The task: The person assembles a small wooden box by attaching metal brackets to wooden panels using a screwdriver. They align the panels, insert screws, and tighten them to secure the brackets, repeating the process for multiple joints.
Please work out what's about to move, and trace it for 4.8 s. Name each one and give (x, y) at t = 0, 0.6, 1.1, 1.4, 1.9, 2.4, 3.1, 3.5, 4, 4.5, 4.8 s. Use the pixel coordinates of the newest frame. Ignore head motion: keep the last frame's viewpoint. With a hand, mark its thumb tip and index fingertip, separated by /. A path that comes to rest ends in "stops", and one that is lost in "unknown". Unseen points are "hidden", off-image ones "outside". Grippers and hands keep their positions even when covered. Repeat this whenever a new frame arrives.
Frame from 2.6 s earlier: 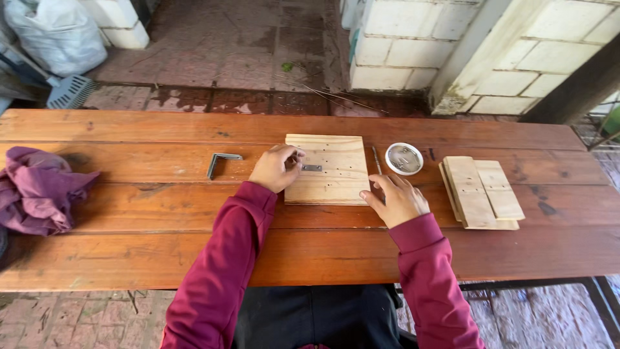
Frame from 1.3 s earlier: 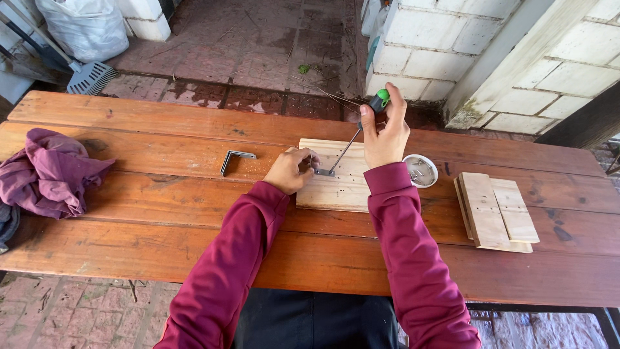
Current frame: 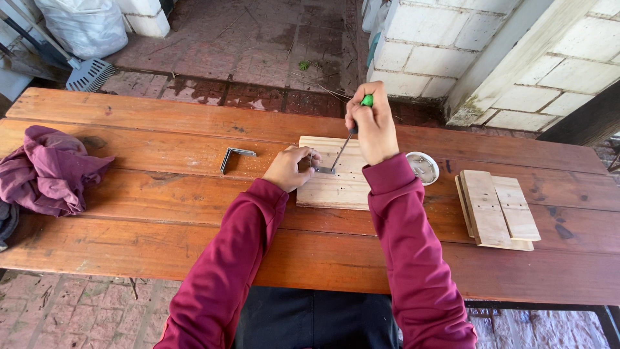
green and black screwdriver: (352, 134) (354, 133) (342, 138) (351, 135) (346, 130) (347, 135) (345, 138) (356, 145) (353, 148) (320, 111) (326, 117)
left hand: (313, 172)/(318, 160) (322, 162)/(321, 145) (339, 156)/(339, 152) (347, 157)/(339, 152) (341, 148)/(344, 139) (344, 154)/(340, 147) (345, 156)/(343, 146) (345, 155)/(351, 146) (344, 159)/(345, 154) (310, 134)/(313, 132) (309, 137)/(314, 140)
right hand: (357, 107)/(355, 99) (384, 76)/(362, 102) (365, 111)/(342, 118) (354, 159)/(346, 143) (333, 161)/(334, 160) (333, 161)/(335, 160) (333, 163)/(335, 161) (337, 164)/(338, 163) (334, 168)/(333, 163) (327, 167)/(325, 164) (324, 168)/(324, 163)

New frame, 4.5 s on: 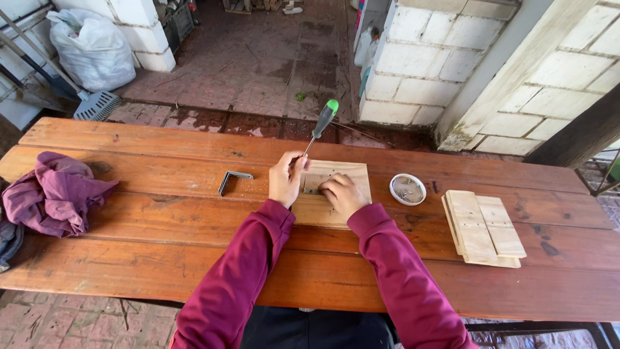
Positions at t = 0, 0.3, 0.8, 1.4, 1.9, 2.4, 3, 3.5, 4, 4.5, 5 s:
green and black screwdriver: (315, 137) (321, 142) (322, 141) (323, 142) (328, 142) (328, 142) (317, 134) (327, 138) (340, 155) (330, 157) (328, 156)
left hand: (305, 157)/(308, 156) (305, 161)/(309, 164) (305, 162)/(309, 164) (307, 162)/(310, 164) (312, 162)/(314, 164) (313, 162)/(315, 165) (306, 153)/(309, 154) (310, 163)/(312, 158) (315, 186)/(317, 184) stops
right hand: (322, 189)/(320, 186) (320, 190)/(319, 186) (323, 189)/(318, 185) (331, 181)/(322, 181) (415, 199)/(414, 195) (419, 190)/(420, 184) (392, 169)/(388, 164) (344, 112)/(343, 89) (358, 128)/(349, 114) (334, 128)/(327, 127) (340, 107)/(326, 121)

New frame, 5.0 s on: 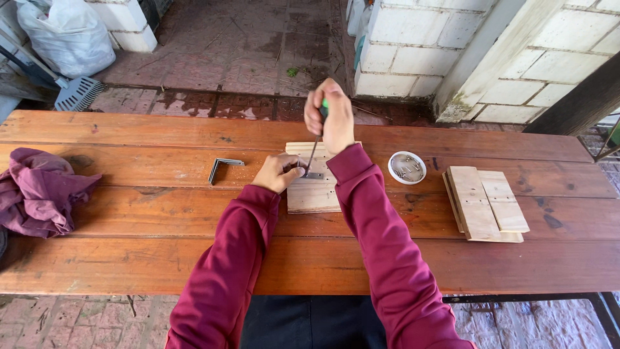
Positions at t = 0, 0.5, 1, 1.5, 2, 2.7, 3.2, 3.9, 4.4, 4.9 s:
right hand: (328, 82)/(314, 98) (319, 84)/(302, 96) (315, 84)/(304, 94) (328, 80)/(318, 91) (325, 84)/(324, 90) (333, 75)/(314, 94) (333, 76)/(312, 98) (320, 84)/(317, 91) (329, 84)/(311, 94) (334, 79)/(309, 104)

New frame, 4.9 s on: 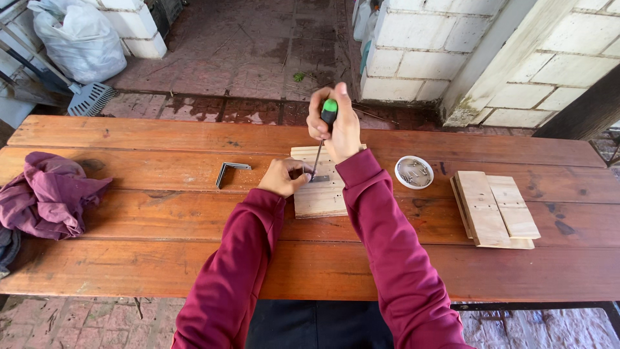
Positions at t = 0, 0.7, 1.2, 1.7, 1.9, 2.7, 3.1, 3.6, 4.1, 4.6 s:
green and black screwdriver: (323, 139) (323, 140) (328, 132) (324, 133) (337, 136) (396, 182) (397, 188) stops
metal L-bracket: (318, 178) (321, 180) (318, 179) (316, 178) (319, 179) (320, 178) (304, 178) (313, 179) (320, 179) (320, 176)
left hand: (311, 176)/(315, 171) (315, 178)/(313, 172) (315, 181)/(315, 173) (316, 183)/(315, 174) (316, 182)/(316, 174) (318, 183)/(316, 175) (309, 185)/(311, 162) (305, 184)/(302, 177) (316, 182)/(316, 176) (314, 179)/(315, 174)
right hand: (340, 84)/(315, 108) (310, 159)/(315, 155) (315, 156)/(318, 145) (318, 156)/(316, 141) (351, 159)/(346, 149) (387, 199)/(403, 188) (307, 177)/(311, 173) (330, 168)/(325, 164) (429, 163)/(432, 158) (418, 163)/(418, 160)

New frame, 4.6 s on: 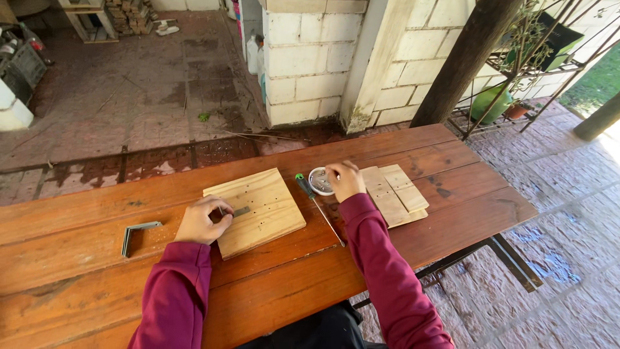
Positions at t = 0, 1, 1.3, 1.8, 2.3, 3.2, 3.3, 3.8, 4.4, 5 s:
metal L-bracket: (238, 211) (202, 214) (171, 252) (182, 265) (188, 262) (147, 224) (147, 225) (151, 226) (133, 232) (133, 232)
square wooden panel: (253, 210) (253, 210) (253, 210) (253, 210) (253, 210) (253, 210) (253, 210) (253, 210) (251, 212) (253, 227)
left hand: (233, 216)/(233, 211) (217, 223)/(211, 223) (174, 251)/(170, 252) (162, 249)/(161, 236) (176, 267)/(186, 258) (133, 233)/(137, 226) (134, 234)/(137, 227) (146, 232)/(146, 225) (217, 203)/(205, 183) (219, 218)/(209, 194)
right hand: (326, 174)/(325, 171) (249, 207)/(244, 198) (245, 207)/(242, 202) (244, 206)/(242, 202) (245, 206)/(243, 203) (245, 205)/(243, 201) (245, 205)/(243, 201) (246, 206)/(244, 202) (269, 189)/(278, 176) (277, 203)/(283, 190)

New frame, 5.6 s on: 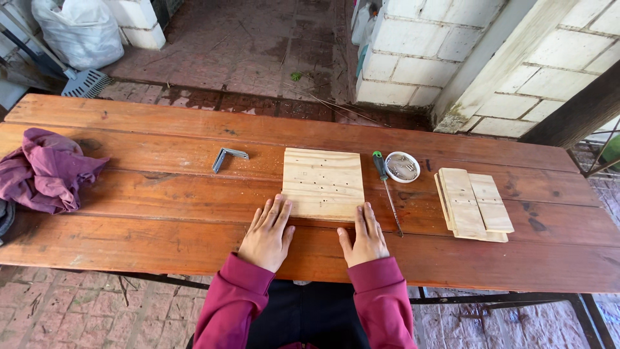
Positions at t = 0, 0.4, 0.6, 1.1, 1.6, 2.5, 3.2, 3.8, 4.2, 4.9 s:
narrow wooden plank with holes: (462, 201) (462, 201) (462, 201) (462, 201) (462, 201) (469, 204) (329, 158) (327, 147) stops
left hand: (293, 229)/(290, 202) (294, 230)/(290, 202) (295, 229)/(290, 202) (337, 260)/(340, 253) (337, 264)/(343, 253) (339, 268)/(341, 252) (298, 154)/(294, 139) (290, 144)/(285, 134) stops
right hand: (339, 232)/(359, 209) (339, 232)/(360, 208) (340, 232)/(359, 209) (365, 235)/(365, 238) (352, 245)/(360, 264) (455, 229)/(486, 234) (351, 186)/(368, 164) (359, 161)/(367, 140) (359, 161)/(363, 143) (360, 161)/(362, 146)

